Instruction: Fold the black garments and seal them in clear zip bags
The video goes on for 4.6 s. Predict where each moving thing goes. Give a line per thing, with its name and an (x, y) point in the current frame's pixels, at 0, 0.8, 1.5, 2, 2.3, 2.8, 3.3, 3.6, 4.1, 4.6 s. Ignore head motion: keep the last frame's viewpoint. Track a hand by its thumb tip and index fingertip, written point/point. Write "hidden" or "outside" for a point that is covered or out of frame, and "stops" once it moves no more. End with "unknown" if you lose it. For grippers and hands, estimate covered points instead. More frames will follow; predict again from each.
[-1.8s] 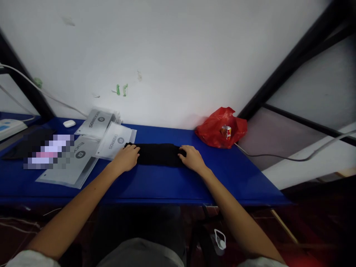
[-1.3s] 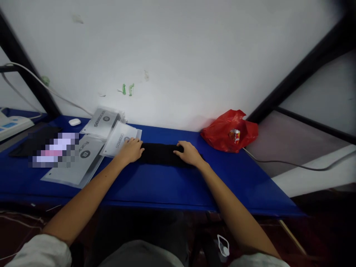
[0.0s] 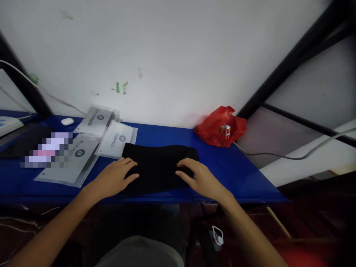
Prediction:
black garment: (158, 168) (159, 157) (158, 158) (158, 158) (158, 158) (158, 158) (157, 157) (157, 156) (157, 157) (156, 160)
left hand: (137, 173)/(138, 165) (140, 157)/(138, 159) (147, 149)/(144, 140) (145, 149)/(142, 141) (145, 150)/(142, 142) (143, 149)/(142, 143) (140, 145)/(140, 143) (138, 145)/(138, 144) (136, 146)/(138, 143) (137, 179)/(138, 168)
right hand: (178, 172)/(176, 168) (175, 161)/(174, 163) (175, 149)/(176, 143) (173, 151)/(174, 143) (174, 151)/(174, 144) (179, 152)/(176, 151) (178, 151)/(176, 151) (178, 149)/(176, 150) (179, 149)/(177, 150) (167, 183)/(166, 173)

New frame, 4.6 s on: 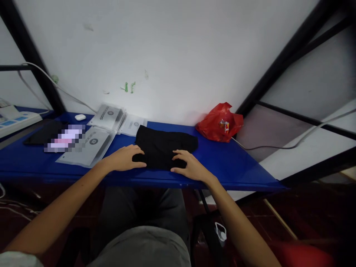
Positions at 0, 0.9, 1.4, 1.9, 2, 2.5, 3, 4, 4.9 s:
left hand: (145, 164)/(145, 156) (137, 157)/(141, 157) (138, 147)/(137, 150) (139, 136)/(138, 136) (139, 137)/(138, 136) (143, 142)/(144, 137) (139, 150)/(143, 150) (147, 145)/(147, 139) (141, 142)/(138, 140)
right hand: (171, 169)/(171, 161) (183, 164)/(178, 161) (184, 155)/(183, 156) (180, 141)/(180, 139) (179, 141)/(180, 141) (176, 148)/(176, 146) (183, 156)/(178, 153) (167, 153)/(167, 144) (182, 149)/(181, 143)

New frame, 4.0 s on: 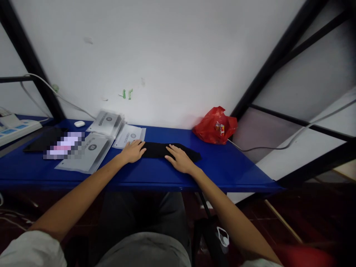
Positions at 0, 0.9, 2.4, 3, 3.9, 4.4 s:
black garment: (159, 151) (159, 150) (159, 151) (152, 149) (168, 149) (170, 152)
left hand: (146, 149)/(146, 143) (139, 147)/(136, 144) (147, 142)/(147, 140) (141, 143)/(136, 149) (183, 160)/(180, 152) (156, 148)/(157, 145)
right hand: (165, 157)/(165, 148) (180, 152)/(179, 146) (172, 151)/(169, 146) (152, 151)/(150, 149) (183, 150)/(180, 151) (179, 146)/(173, 142)

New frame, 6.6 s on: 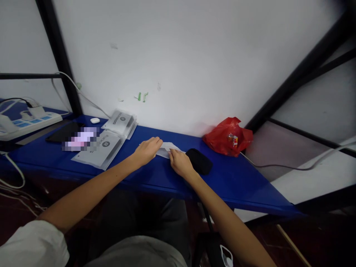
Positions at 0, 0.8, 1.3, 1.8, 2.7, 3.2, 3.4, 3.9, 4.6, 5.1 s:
black garment: (200, 161) (194, 160) (189, 160) (189, 158) (184, 162) (171, 161) (170, 159) (166, 163) (166, 160) (166, 160)
frosted zip bag with logo: (165, 150) (159, 144) (159, 146) (160, 147) (161, 144) (165, 147) (161, 145) (165, 150) (166, 153) (164, 153)
left hand: (157, 147)/(159, 148) (147, 145)/(149, 147) (147, 146)/(150, 147) (149, 146)/(151, 148) (149, 145)/(151, 145) (158, 148)/(155, 151) (161, 151)/(159, 153) (168, 154)/(168, 157) (161, 157)/(163, 158) (159, 157)/(161, 157)
right hand: (169, 153)/(168, 152) (194, 160)/(194, 157) (189, 172)/(189, 157) (188, 168)/(185, 157) (193, 168)/(181, 158) (181, 170)/(169, 156) (181, 170)/(170, 153) (168, 161)/(162, 156) (165, 162)/(161, 151) (172, 167)/(167, 164)

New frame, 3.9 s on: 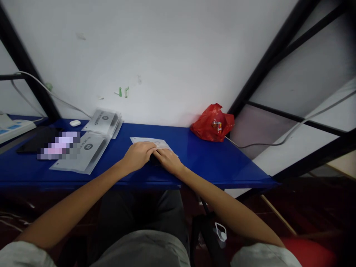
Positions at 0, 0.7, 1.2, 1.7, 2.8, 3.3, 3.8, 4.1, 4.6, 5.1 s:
black garment: (155, 157) (155, 154) (154, 154) (154, 154) (150, 147) hidden hidden hidden hidden hidden
left hand: (154, 147)/(156, 151) (149, 152)/(151, 153) (146, 152)/(149, 152) (146, 155)/(148, 156) (133, 152)/(143, 152) (138, 145)/(140, 144) (137, 150)/(137, 152) (142, 152)/(145, 154) (139, 150)/(142, 154) (133, 152)/(134, 154)
right hand: (157, 155)/(151, 151) (154, 156)/(149, 146) (161, 160)/(156, 158) (162, 158)/(160, 159) (159, 159)/(159, 153) (156, 149)/(154, 150) (157, 154)/(155, 155) (147, 156)/(145, 152) (152, 154)/(150, 155) (165, 151)/(163, 152)

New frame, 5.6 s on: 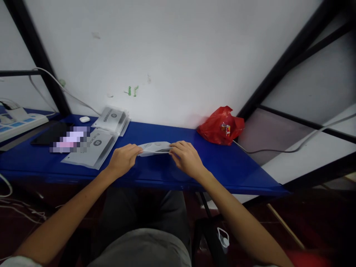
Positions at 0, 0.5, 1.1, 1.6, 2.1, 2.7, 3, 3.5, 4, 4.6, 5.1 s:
black garment: hidden (155, 148) (155, 148) (157, 148) hidden hidden hidden (145, 124) stops
frosted zip bag with logo: (155, 148) (154, 146) (154, 147) (155, 147) (149, 139) (144, 126) stops
left hand: (140, 151)/(143, 153) (140, 151)/(141, 147) (137, 154)/(137, 149) (147, 149)/(148, 142) (162, 143)/(157, 134) (153, 128)/(150, 123) (152, 126)/(150, 122) (159, 144)/(159, 136) (130, 151)/(132, 144) (103, 142)/(97, 137) (104, 145)/(99, 140)
right hand: (171, 153)/(168, 154) (172, 156)/(171, 152) (172, 158)/(170, 152) (176, 154)/(175, 148) (180, 154)/(179, 148) (180, 154)/(178, 151) (179, 155)/(177, 152) (178, 155)/(176, 154) stops

